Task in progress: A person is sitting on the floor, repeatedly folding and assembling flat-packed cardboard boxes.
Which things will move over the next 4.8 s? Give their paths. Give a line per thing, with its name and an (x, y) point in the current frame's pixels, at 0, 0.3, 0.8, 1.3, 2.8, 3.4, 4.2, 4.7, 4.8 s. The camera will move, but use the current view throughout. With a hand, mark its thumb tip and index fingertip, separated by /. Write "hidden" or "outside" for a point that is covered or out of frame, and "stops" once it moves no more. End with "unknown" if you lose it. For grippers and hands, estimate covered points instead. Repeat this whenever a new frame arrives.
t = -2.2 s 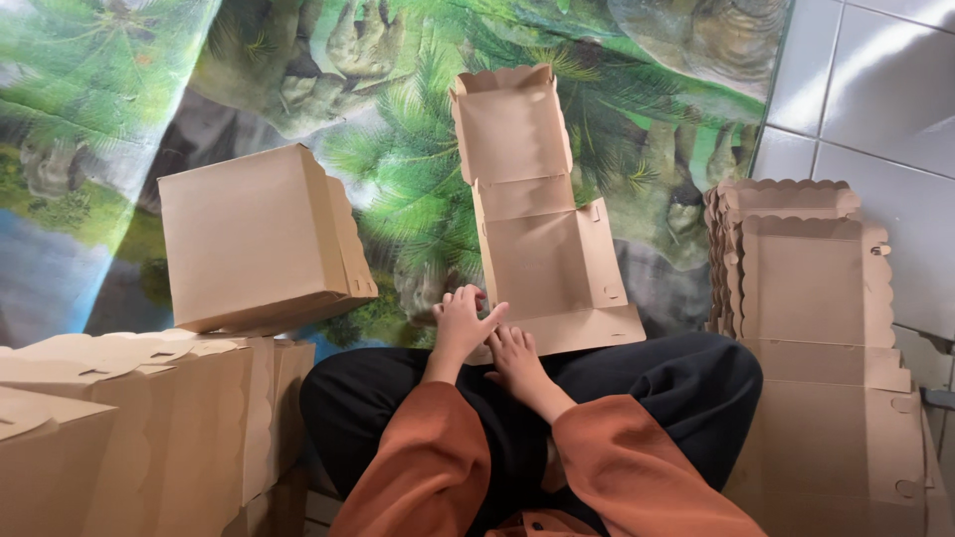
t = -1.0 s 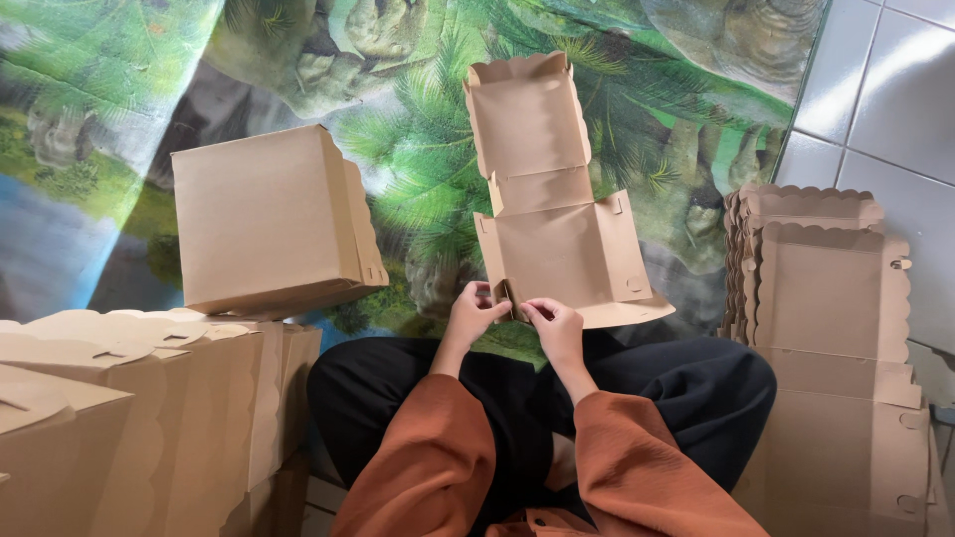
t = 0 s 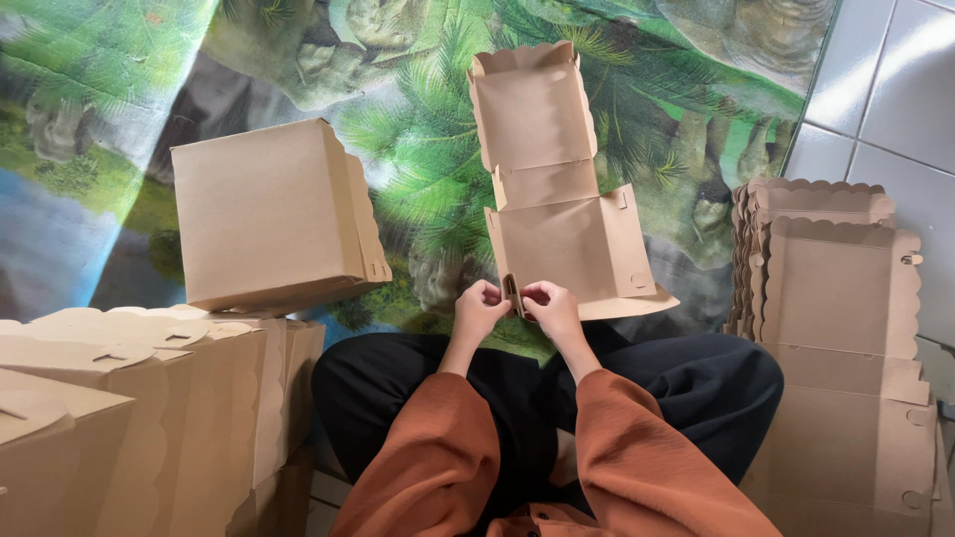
brown cardboard box with scalloped lid: (552, 194) (553, 193) (553, 194) (549, 193) (548, 209) (536, 205) (543, 201) stops
left hand: (511, 305)/(501, 296) (510, 303)/(500, 294) (511, 302)/(509, 294) (516, 304)/(515, 295) (597, 341)/(596, 339) (563, 322)/(561, 325) (568, 314)/(561, 320) stops
right hand: (522, 301)/(521, 292) (518, 300)/(516, 289) (521, 296)/(521, 291) (521, 300)/(523, 292) (601, 307)/(609, 301) (581, 304)/(585, 305) (561, 314)/(574, 317) (566, 308)/(569, 310) (569, 309)/(565, 307)

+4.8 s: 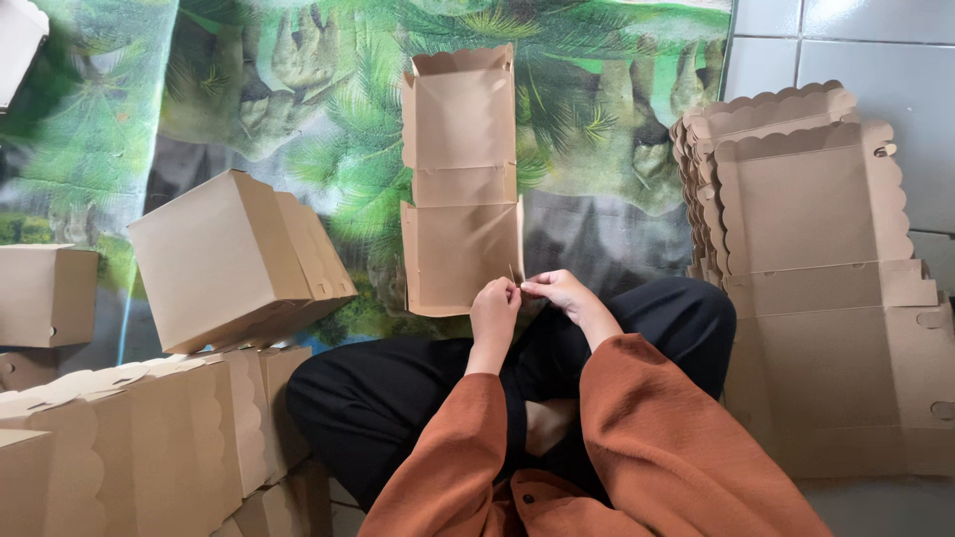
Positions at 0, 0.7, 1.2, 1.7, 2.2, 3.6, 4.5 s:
left hand: (517, 292)/(512, 296) (518, 292)/(515, 289) (513, 297)/(516, 294) (453, 287)/(446, 269) (427, 303)/(426, 302) (413, 234)/(414, 238) (417, 238)/(417, 238)
right hand: (522, 286)/(520, 285) (513, 284)/(521, 288) (513, 291)/(526, 303) (528, 293)/(536, 303) (522, 287)/(535, 296) (413, 192)/(425, 193) (425, 238)/(431, 231)

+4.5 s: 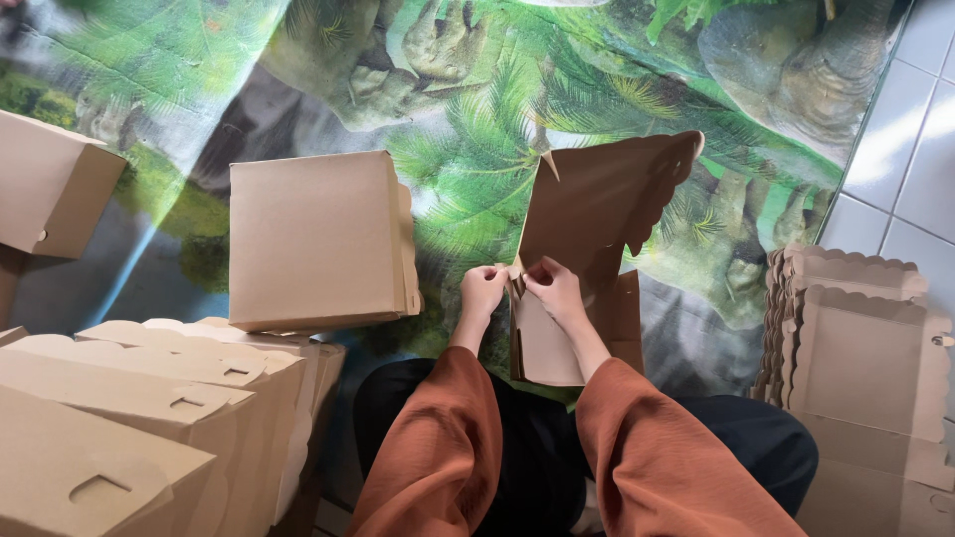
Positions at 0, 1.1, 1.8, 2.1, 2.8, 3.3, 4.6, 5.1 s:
brown cardboard box with scalloped lid: (585, 251) (585, 265) (585, 259) (586, 252) (589, 263) (588, 264) (568, 270) (573, 236)
left hand: (507, 273)/(500, 271) (511, 276)/(506, 274) (511, 277)/(508, 275) (510, 271)/(509, 270) (521, 284)/(513, 274) (520, 283)/(515, 273) (600, 345)/(576, 344) (622, 270)/(615, 272)
right hand: (523, 279)/(529, 273) (528, 273)/(525, 274) (524, 272)/(525, 264) (521, 272)/(526, 267) (526, 289)/(519, 277) (552, 285)/(552, 280) (632, 287)/(624, 295) (642, 279)/(637, 293)

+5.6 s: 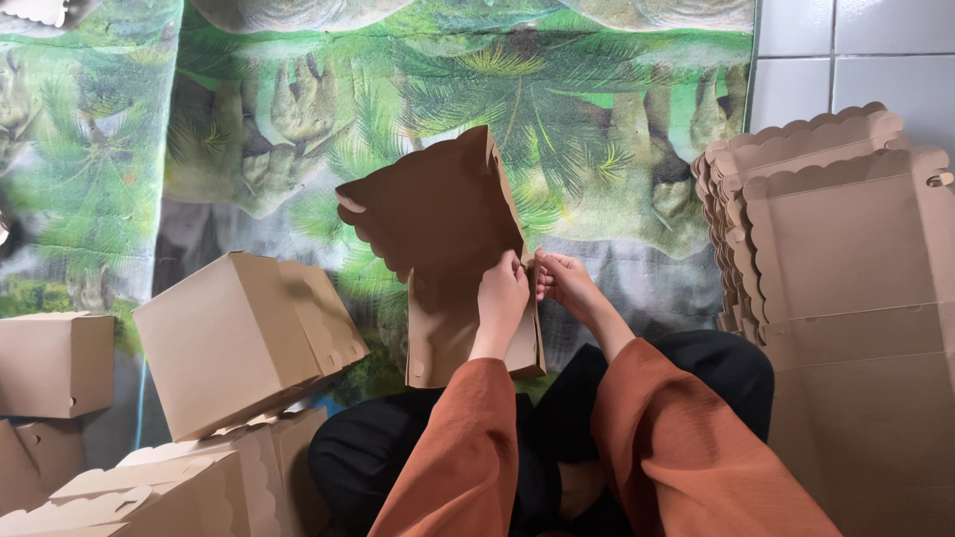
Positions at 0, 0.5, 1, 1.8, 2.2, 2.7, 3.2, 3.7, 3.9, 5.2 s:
brown cardboard box with scalloped lid: (455, 254) (458, 269) (455, 275) (474, 316) (460, 325) (468, 360) (481, 356) (486, 333) (498, 330) (509, 376)
left hand: (518, 272)/(518, 273) (523, 287)/(520, 276) (520, 268)/(525, 270) (493, 320)/(490, 313) (365, 409)/(372, 399) (369, 413)/(373, 397) (434, 387)/(409, 369) (450, 379)/(427, 366) (475, 380)/(469, 369) (494, 435)/(488, 443)
right hand: (534, 253)/(536, 268) (532, 259)/(537, 276) (530, 263)/(532, 279) (529, 284)/(539, 295) (509, 279)/(532, 219) (557, 351)/(542, 344) (590, 378)/(553, 368) (515, 443)/(509, 417) (518, 407)/(537, 375) (512, 419)/(522, 411)

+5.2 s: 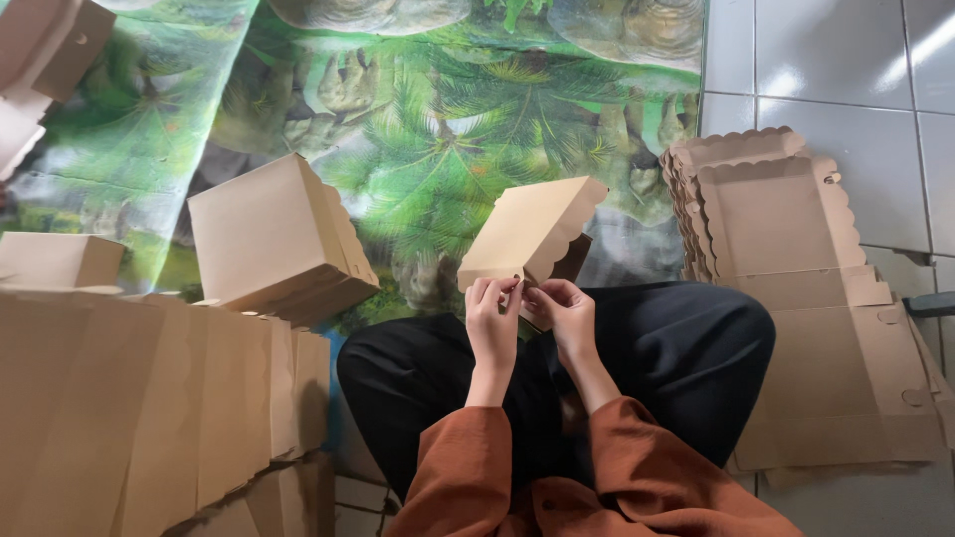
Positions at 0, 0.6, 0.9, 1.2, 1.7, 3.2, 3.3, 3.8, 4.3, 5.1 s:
brown cardboard box with scalloped lid: (533, 242) (530, 235) (530, 237) (531, 239) (530, 239) (525, 243) (523, 243) (498, 234) (483, 239) (470, 244)
left hand: (519, 285)/(515, 287) (523, 291)/(515, 288) (519, 299)/(507, 307) (519, 297)/(520, 296) (519, 297)/(516, 288) (515, 290)/(509, 297) (517, 292)/(505, 298) (466, 249)/(459, 253) (483, 282)/(489, 287) (539, 281)/(525, 282)
right hand: (529, 289)/(536, 286) (529, 294)/(529, 287) (524, 290)/(529, 288) (527, 295)/(531, 299) (528, 301)/(533, 305) (518, 310)/(528, 299) (516, 309)/(525, 297) (602, 271)/(605, 251) (551, 270)/(547, 226) (542, 272)/(539, 259)

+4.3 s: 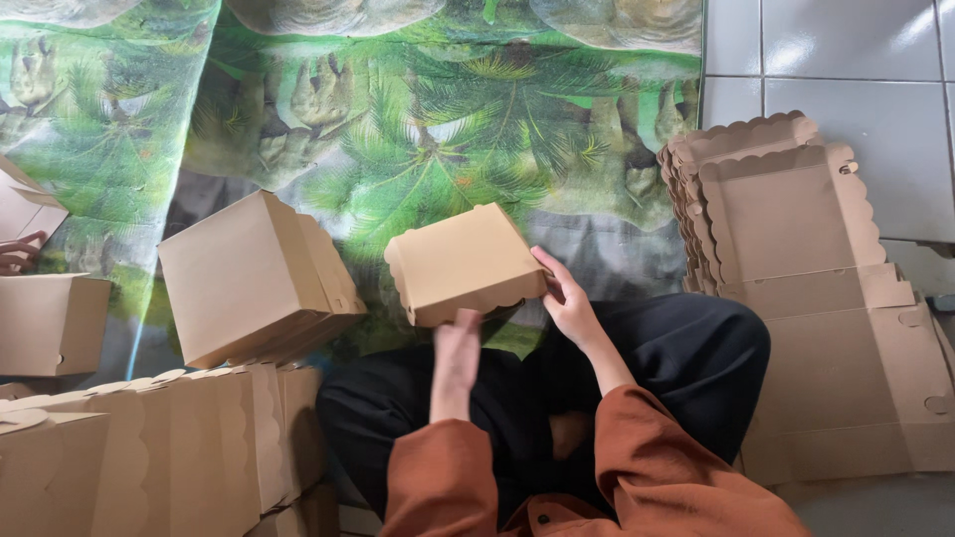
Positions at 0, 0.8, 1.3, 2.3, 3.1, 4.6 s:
brown cardboard box with scalloped lid: (466, 267) (451, 277) (451, 280) (445, 284) (450, 283) (467, 278)
left hand: (470, 309)/(477, 311) (527, 311)/(513, 310) (513, 323)/(508, 334) (507, 315)/(506, 329) (516, 316)/(516, 319) (430, 307)/(411, 303)
right hand: (541, 296)/(533, 249) (528, 303)/(524, 289) (525, 301)/(521, 304) (519, 301)/(517, 300) (521, 307)/(518, 311) (514, 326)/(528, 299)

